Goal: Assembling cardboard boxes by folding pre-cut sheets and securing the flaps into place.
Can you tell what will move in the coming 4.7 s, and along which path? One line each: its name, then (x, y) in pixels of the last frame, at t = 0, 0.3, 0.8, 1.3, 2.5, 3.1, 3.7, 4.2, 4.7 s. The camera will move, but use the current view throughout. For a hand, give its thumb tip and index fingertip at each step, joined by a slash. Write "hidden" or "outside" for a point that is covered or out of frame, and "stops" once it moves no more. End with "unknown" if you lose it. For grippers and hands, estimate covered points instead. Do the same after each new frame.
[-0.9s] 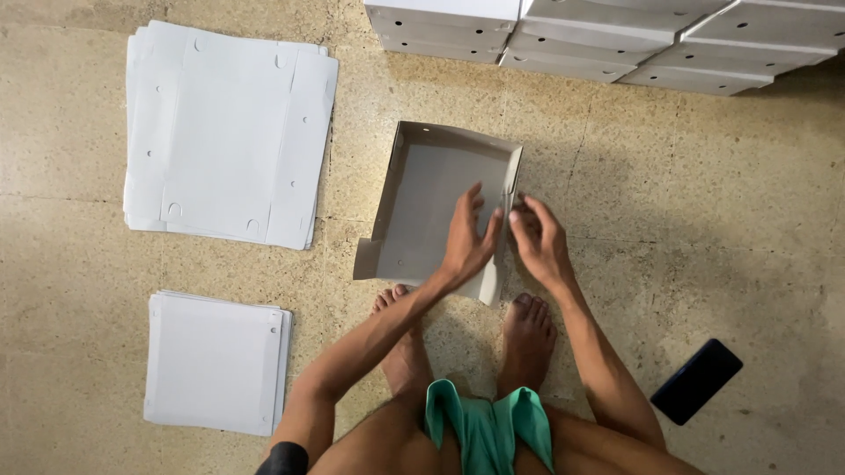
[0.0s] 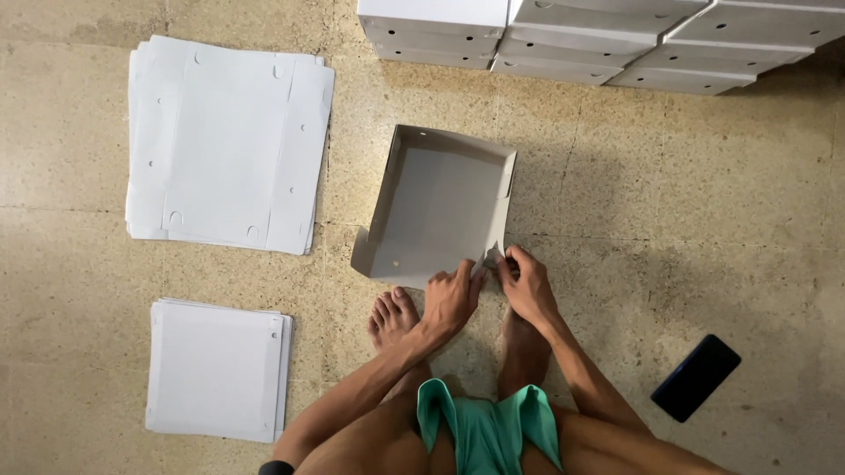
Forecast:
open cardboard box with grey interior: (438, 211) (440, 205) (443, 214) (447, 212) (456, 190) (462, 177) (458, 191) (460, 220) (463, 213)
left hand: (480, 271)/(470, 273) (494, 237)/(481, 245) (395, 248)/(374, 238) (372, 260)/(371, 252) (394, 222)/(381, 208) (398, 191)/(393, 212) (399, 215)/(395, 238) (476, 274)/(474, 258) (508, 282)/(508, 252)
right hand: (502, 258)/(503, 270) (497, 262)/(497, 270) (497, 254)/(513, 235) (392, 241)/(367, 233) (409, 208)/(379, 200) (486, 234)/(511, 217) (506, 220)/(514, 243) (508, 258)/(515, 281) (515, 246)/(511, 268)

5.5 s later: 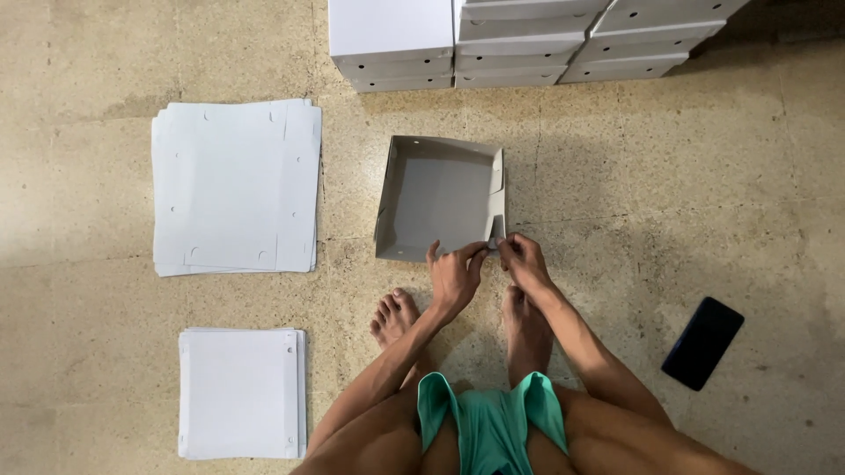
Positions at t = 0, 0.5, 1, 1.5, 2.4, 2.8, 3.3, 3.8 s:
open cardboard box with grey interior: (441, 201) (439, 200) (433, 201) (451, 215) (425, 217) (410, 228) stops
left hand: (481, 251)/(485, 249) (480, 252)/(486, 243) (481, 259)/(483, 245) (406, 285)/(424, 267) (399, 228)/(381, 203) (464, 177)/(456, 177) (448, 183)/(453, 184) (450, 188)/(451, 186)
right hand: (498, 242)/(499, 255) (492, 242)/(492, 254) (484, 241)/(487, 250) (528, 225)/(557, 207) (471, 251)/(482, 213) (457, 258)/(469, 214) (457, 186)/(465, 185) (464, 185)/(463, 193)

